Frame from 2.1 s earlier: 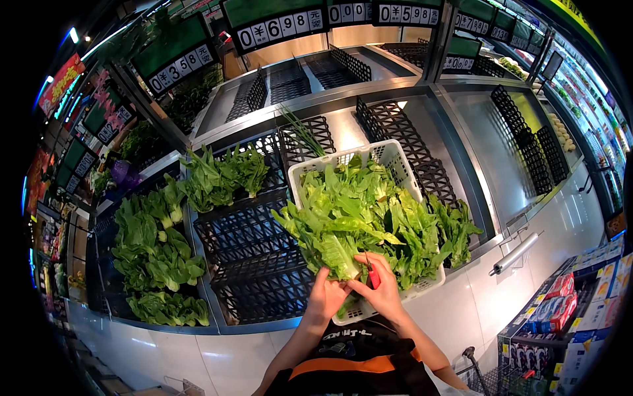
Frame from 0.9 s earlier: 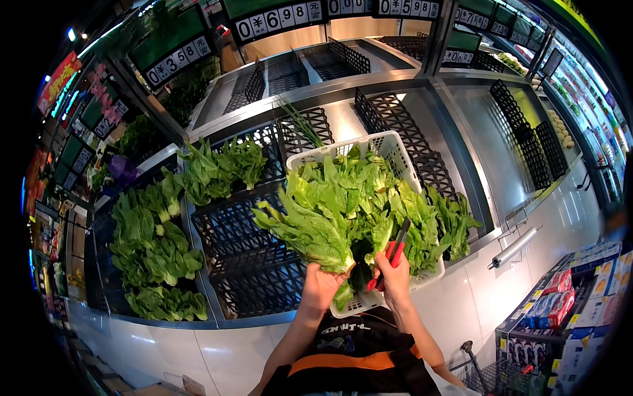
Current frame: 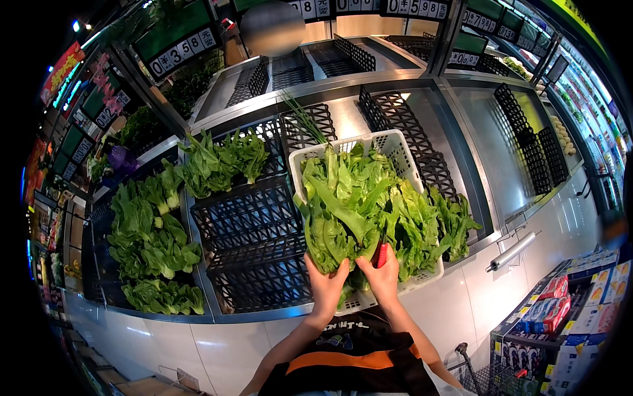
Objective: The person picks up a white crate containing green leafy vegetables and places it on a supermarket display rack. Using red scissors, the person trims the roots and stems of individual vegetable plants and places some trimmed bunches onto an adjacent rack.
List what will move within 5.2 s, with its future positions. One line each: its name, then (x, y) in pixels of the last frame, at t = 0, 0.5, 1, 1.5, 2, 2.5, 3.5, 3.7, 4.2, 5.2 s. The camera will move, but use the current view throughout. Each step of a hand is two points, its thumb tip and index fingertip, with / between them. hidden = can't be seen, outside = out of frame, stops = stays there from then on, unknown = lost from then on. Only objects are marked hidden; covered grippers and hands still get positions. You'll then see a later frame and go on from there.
red-handled scissors: (381, 254) (379, 256) (365, 264) (435, 234) (466, 239) (406, 257) (379, 269) (374, 270) (379, 260) (398, 264)
large leafy lettuce plant: (336, 228) (325, 232) (319, 232) (289, 221) (301, 230) (321, 234) (324, 240) (323, 240) (322, 239) (318, 253)
loose lettuce leaves: hidden (368, 236) (374, 229) (463, 200) (456, 215) stops
loose lettuce leaves: hidden hidden hidden hidden hidden hidden hidden hidden (375, 235) (394, 234)
left hand: (345, 261)/(321, 244) (336, 261)/(320, 248) (317, 253)/(329, 248) (294, 244)/(307, 237) (302, 256)/(320, 241) (314, 252)/(340, 240) (333, 261)/(339, 248) (336, 263)/(342, 248) (328, 256)/(338, 244) (332, 271)/(328, 255)
right hand: (358, 256)/(368, 250) (364, 249)/(366, 253) (364, 246)/(365, 250) (441, 215)/(441, 217) (456, 244)/(463, 236) (388, 262)/(387, 248) (357, 272)/(366, 259) (355, 272)/(364, 264) (365, 258)/(369, 262) (383, 263)/(387, 264)

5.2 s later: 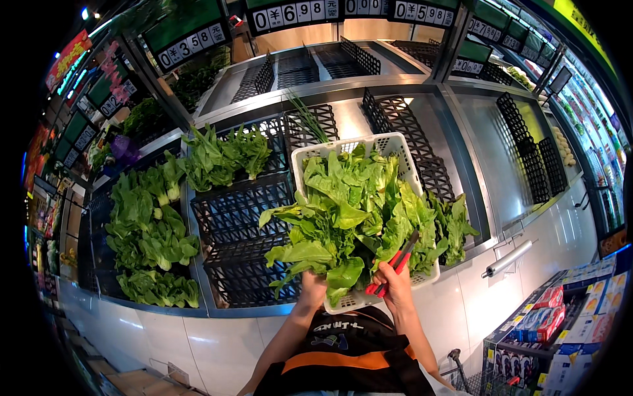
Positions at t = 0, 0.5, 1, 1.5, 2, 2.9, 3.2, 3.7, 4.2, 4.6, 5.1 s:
red-handled scissors: (396, 263) (471, 235) (463, 246) (386, 257) (366, 269) (368, 273) (367, 264) (367, 262) (359, 277) (377, 280) (382, 261)
large leafy lettuce plant: (316, 249) (310, 244) (323, 237) (327, 234) (319, 236) (313, 239) (321, 243) (319, 244) (306, 239) (303, 234) (309, 241)
loose lettuce leaves: (394, 234) (461, 206) (457, 221) stops
handful of lettuce leaves: hidden hidden hidden hidden hidden (367, 245) (358, 243) (358, 241) (364, 237) (390, 230) (363, 228)
left hand: (329, 269)/(326, 252) (332, 271)/(334, 252) (316, 264)/(341, 245) (328, 262)/(339, 242) (317, 258)/(333, 244) (315, 260)/(334, 250) (317, 259)/(334, 247) (319, 266)/(333, 252) (315, 264)/(328, 249) (308, 256)/(321, 239) (332, 263)/(334, 250)
right hand: (381, 262)/(385, 263) (460, 234)/(465, 232) (454, 246)/(460, 239) (365, 260)/(372, 250) (352, 268)/(359, 262) (366, 256)/(358, 256) (351, 267)/(359, 270) (350, 262)/(358, 267) (368, 248)/(358, 253) (403, 248)/(390, 249) (355, 263)/(365, 253)

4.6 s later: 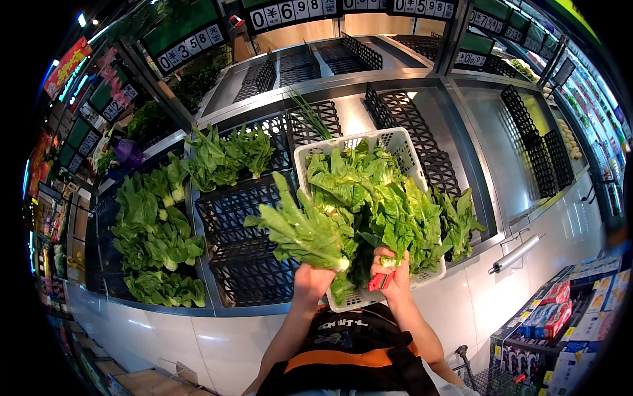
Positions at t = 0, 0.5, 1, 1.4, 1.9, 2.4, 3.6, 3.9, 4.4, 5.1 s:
red-handled scissors: (382, 278) (387, 259) (385, 254) (381, 255) (386, 256) (473, 225) (380, 273) (371, 286) (376, 276) (439, 282)
large leafy lettuce plant: (307, 233) (314, 239) (317, 245) (321, 234) (322, 233) (311, 237) (336, 246) (327, 248) (335, 245) (255, 140)
handful of lettuce leaves: (394, 228) (367, 225) (369, 228) (367, 227) (380, 211) (456, 211) (458, 220) stops
left hand: (311, 254)/(325, 237) (336, 262)/(338, 248) (343, 263)/(347, 261) (340, 256)/(332, 245) (322, 252)/(335, 242) (318, 267)/(327, 240) (353, 271)/(322, 234) (345, 265)/(321, 234) (336, 262)/(314, 238) (267, 155)/(238, 147)
right hand: (408, 245)/(394, 246) (359, 261)/(369, 251) (362, 259)/(373, 257) (357, 257)/(367, 253) (377, 244)/(385, 242) (459, 232)/(471, 225) (368, 276)/(364, 259) (360, 285)/(355, 276) (361, 280)/(357, 263) (424, 281)/(428, 275)

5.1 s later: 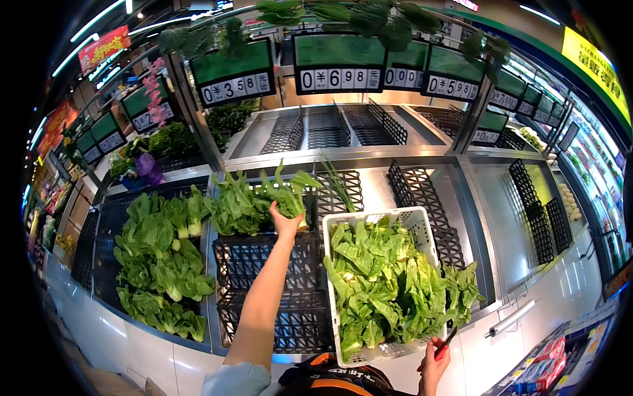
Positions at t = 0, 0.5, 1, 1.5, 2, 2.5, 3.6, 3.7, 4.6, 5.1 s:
red-handled scissors: (443, 346) (428, 346) (373, 315) (389, 312) (386, 317) (384, 315) (382, 315) (382, 314) (385, 319) (383, 312)
small lettuce plant with browned stem: (297, 205) (299, 201) (332, 299) (338, 303) (349, 299) (348, 300) (350, 301) (349, 302) (339, 302) (338, 311)
left hand: (301, 214)/(274, 200) (312, 213)/(296, 210) (347, 316)/(332, 302) (359, 319)/(370, 298) (366, 309)/(372, 291) (364, 311)/(371, 294) (364, 309)/(367, 289) (365, 310)/(367, 291) (351, 305)/(354, 286) (353, 316)/(360, 295)
right hand: (430, 345)/(434, 341) (417, 341)/(423, 334) (354, 319)/(365, 312) (370, 314)/(381, 305) (379, 324)/(391, 317) (377, 320)/(387, 318) (375, 319)/(386, 315) (375, 318)/(386, 315) (379, 319)/(385, 316) (379, 315)/(386, 312)

